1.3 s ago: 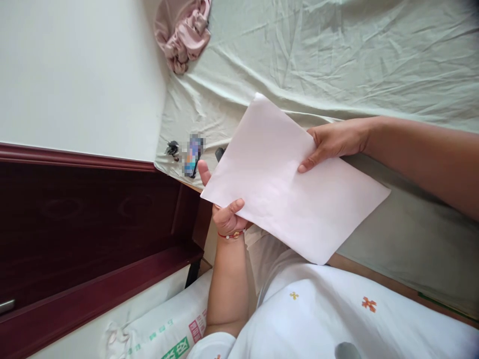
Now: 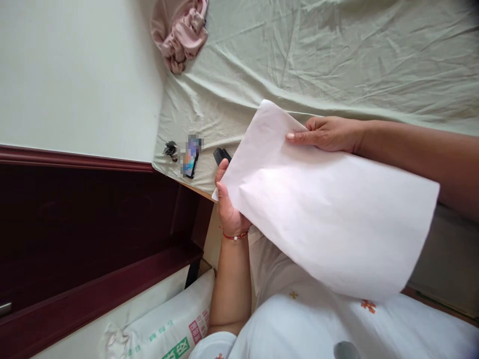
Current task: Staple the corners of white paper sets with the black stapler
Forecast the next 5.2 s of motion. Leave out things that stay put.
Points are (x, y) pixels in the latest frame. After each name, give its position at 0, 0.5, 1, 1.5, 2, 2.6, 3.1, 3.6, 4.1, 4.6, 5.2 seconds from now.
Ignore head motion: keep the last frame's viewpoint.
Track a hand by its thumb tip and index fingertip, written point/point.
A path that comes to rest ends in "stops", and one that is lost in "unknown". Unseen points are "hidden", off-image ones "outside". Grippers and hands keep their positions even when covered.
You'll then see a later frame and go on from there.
stack of white paper: (318, 199) (293, 181) (292, 180) (312, 199) (307, 199) (305, 198) (297, 189) (301, 194) (298, 190) stops
left hand: (217, 179)/(230, 161) (237, 185)/(242, 179) (253, 190)/(251, 183) (275, 207)/(266, 209) (252, 192)/(251, 207) (237, 173)/(235, 186) (239, 174)/(230, 184) (234, 176)/(228, 179) (233, 176)/(227, 180) (225, 182)/(223, 170) (231, 169)/(232, 164)
right hand: (279, 140)/(289, 152) (277, 144)/(291, 157) (277, 136)/(291, 150) (283, 145)/(296, 153) (283, 146)/(298, 155) (281, 152)/(283, 155) (272, 143)/(280, 146) (280, 138)/(290, 139) stops

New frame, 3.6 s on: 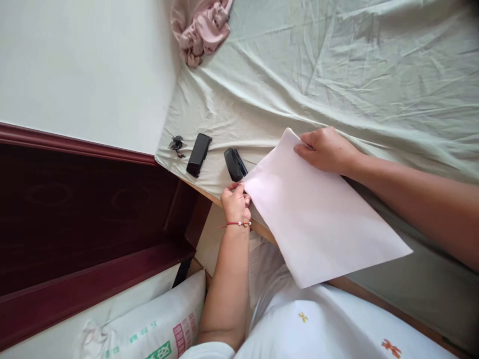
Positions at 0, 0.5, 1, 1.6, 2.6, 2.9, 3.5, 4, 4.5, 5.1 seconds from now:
stack of white paper: (316, 209) (313, 204) (313, 205) (314, 204) (328, 224) (320, 218) (310, 204) (316, 205) stops
left hand: (244, 181)/(237, 184) (243, 181)/(236, 184) (234, 186)/(233, 173) (244, 175)/(244, 168) (231, 182)/(227, 169) (220, 187)/(230, 189) (237, 187)/(243, 191) (240, 187)/(246, 186) (241, 189)/(245, 193) (242, 190)/(245, 192)

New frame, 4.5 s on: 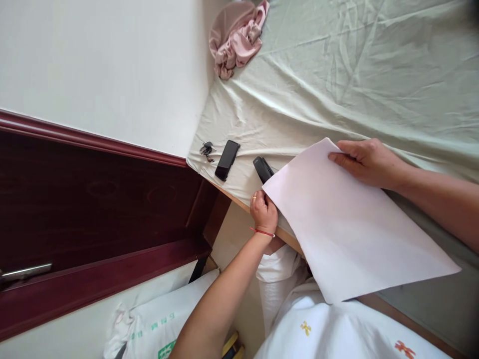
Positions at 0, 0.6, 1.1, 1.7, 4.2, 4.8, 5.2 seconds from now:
stack of white paper: (349, 221) (346, 219) (345, 218) (345, 220) (339, 220) (337, 221) (345, 220)
left hand: (266, 195)/(269, 199) (266, 196)/(270, 198) (266, 196)/(269, 198) (266, 196)/(270, 197) (260, 192)/(263, 207) (269, 194)/(270, 196) (268, 195)/(271, 193)
right hand: (331, 156)/(353, 161) (331, 157)/(353, 161) (331, 155)/(352, 160) (331, 156)/(353, 160) (326, 163)/(330, 163) (329, 161)/(333, 163) (330, 157)/(333, 159)

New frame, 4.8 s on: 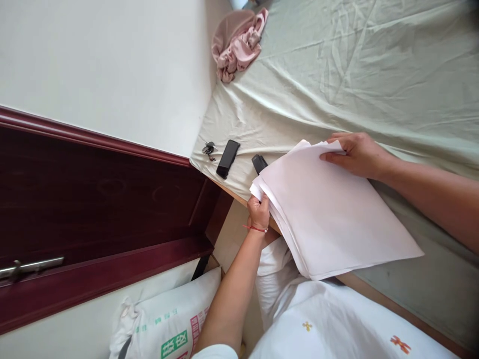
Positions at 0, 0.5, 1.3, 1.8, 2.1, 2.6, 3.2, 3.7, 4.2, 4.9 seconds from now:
stack of white paper: (329, 213) (336, 212) (330, 209) (324, 213) (327, 213) (331, 219) (324, 212) (326, 214) (320, 218) (320, 214)
left hand: (267, 190)/(268, 192) (265, 190)/(269, 189) (261, 189)/(267, 189) (259, 190)/(268, 192) (257, 189)/(267, 192) (261, 190)/(270, 191) (263, 190)/(270, 191) stops
right hand: (320, 157)/(324, 159) (321, 153)/(324, 156) (321, 149)/(330, 154) (318, 152)/(344, 155) (317, 154)/(344, 156) (317, 156)/(343, 157) (320, 155)/(329, 157) (323, 154)/(321, 149) (322, 159)/(322, 160) (325, 162)/(318, 164)

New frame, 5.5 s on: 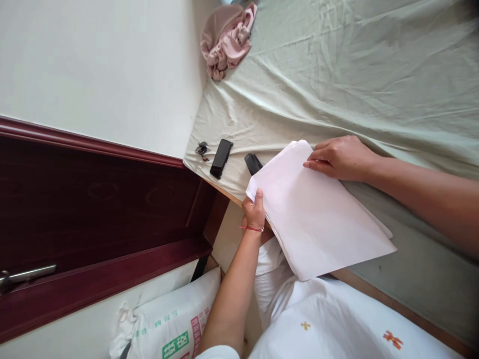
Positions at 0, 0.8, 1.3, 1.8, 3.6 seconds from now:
stack of white paper: (311, 211) (314, 216) (293, 206) (251, 184) (275, 153)
left hand: (260, 188)/(261, 185) (265, 188)/(266, 186) (249, 187)/(250, 188) (206, 198)/(212, 195) (250, 199)/(242, 193)
right hand: (307, 163)/(313, 169) (308, 162)/(323, 171) (308, 167)/(318, 174) (303, 166)/(300, 155) (312, 160)/(313, 154)

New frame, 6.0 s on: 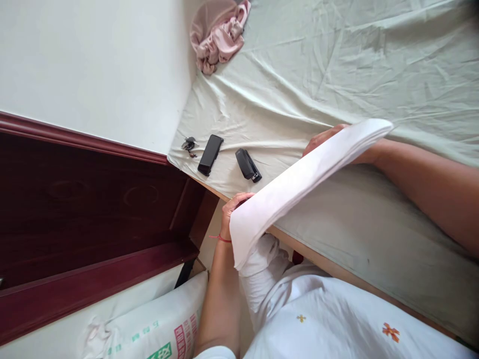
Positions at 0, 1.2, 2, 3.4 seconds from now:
stack of white paper: (299, 179) (324, 215) (327, 210) (314, 198)
left hand: (254, 204)/(251, 196) (263, 207)/(258, 209) (262, 196)/(258, 198) (264, 188)/(257, 205)
right hand: (316, 169)/(310, 161) (318, 168)/(305, 172) (308, 170)/(310, 171) (304, 152)/(324, 153)

